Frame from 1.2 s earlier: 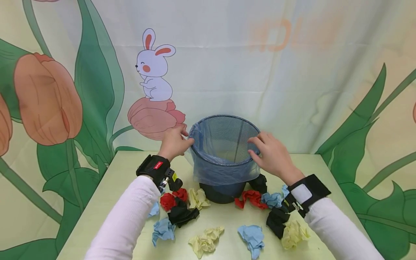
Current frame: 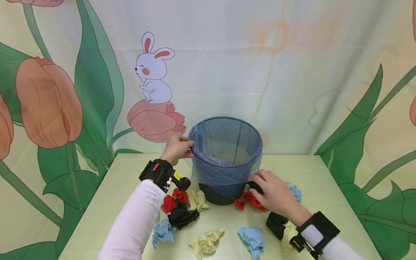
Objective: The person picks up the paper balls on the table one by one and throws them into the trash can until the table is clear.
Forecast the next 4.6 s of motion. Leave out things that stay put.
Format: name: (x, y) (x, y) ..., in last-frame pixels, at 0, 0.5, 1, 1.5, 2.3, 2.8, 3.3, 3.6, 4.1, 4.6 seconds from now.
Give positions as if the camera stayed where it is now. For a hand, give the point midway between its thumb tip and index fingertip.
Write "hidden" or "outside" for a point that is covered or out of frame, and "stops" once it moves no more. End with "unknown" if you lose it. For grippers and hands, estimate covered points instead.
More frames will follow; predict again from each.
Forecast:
crumpled blue paper ball: (252, 240) (252, 240) (252, 240) (252, 240) (245, 235) (245, 235) (241, 227) (236, 220) (233, 209) (231, 193)
right hand: (241, 179) (235, 200) (231, 216) (231, 228) (232, 227) (232, 226) (229, 220) (226, 214) (221, 205) (219, 190)

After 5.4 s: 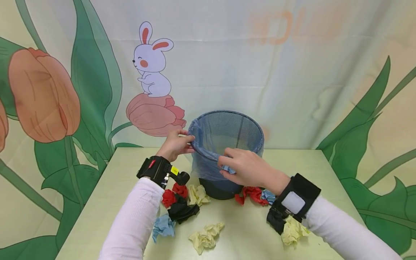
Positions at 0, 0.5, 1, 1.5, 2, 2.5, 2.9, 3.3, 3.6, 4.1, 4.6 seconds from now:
crumpled blue paper ball: (228, 169) (232, 148) (233, 134) (232, 125) (235, 124) (236, 129) hidden hidden hidden hidden hidden
right hand: (216, 165) (219, 147) (220, 136) (220, 127) (222, 125) (222, 126) (222, 125) (223, 126) (227, 126) (241, 124) (254, 132)

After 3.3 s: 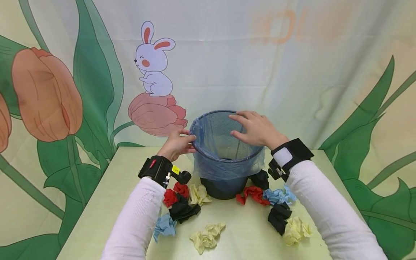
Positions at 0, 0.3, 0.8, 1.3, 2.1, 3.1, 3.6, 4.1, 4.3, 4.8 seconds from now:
right hand: (224, 126) (228, 126) (243, 124) (256, 132) (257, 162) (264, 194) (271, 205) (273, 213) (275, 214) (275, 219)

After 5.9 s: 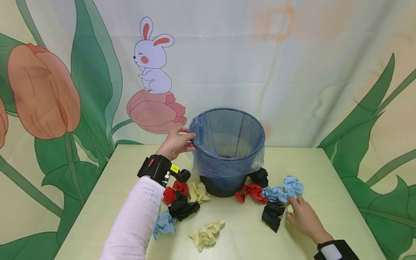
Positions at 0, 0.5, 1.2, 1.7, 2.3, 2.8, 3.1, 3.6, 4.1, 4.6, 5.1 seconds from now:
crumpled yellow paper ball: (290, 210) (285, 195) (280, 168) (278, 158) (274, 137) (269, 129) (265, 124) (256, 120) (245, 118) (235, 125) (235, 126)
right hand: (275, 200) (270, 187) (265, 164) (264, 154) (261, 136) (256, 129) (252, 125) (243, 120) (233, 120) (224, 124) (223, 125)

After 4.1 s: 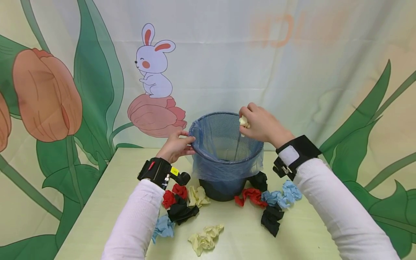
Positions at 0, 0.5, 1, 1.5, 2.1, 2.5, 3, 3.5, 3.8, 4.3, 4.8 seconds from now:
crumpled yellow paper ball: (244, 122) (235, 128) (235, 130) (226, 187) hidden hidden hidden hidden hidden hidden hidden
right hand: (232, 123) (224, 128) (223, 129) (223, 128) (230, 130) (244, 127) (256, 133) (255, 146) (254, 153) (251, 167) (251, 183)

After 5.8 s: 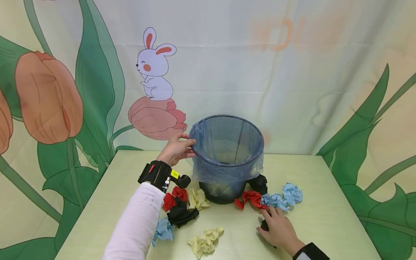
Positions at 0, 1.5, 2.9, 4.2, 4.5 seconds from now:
crumpled black paper ball: (265, 225) (263, 218) (270, 179) (271, 151) (271, 145)
right hand: (247, 211) (250, 207) (256, 174) (257, 148) (258, 142)

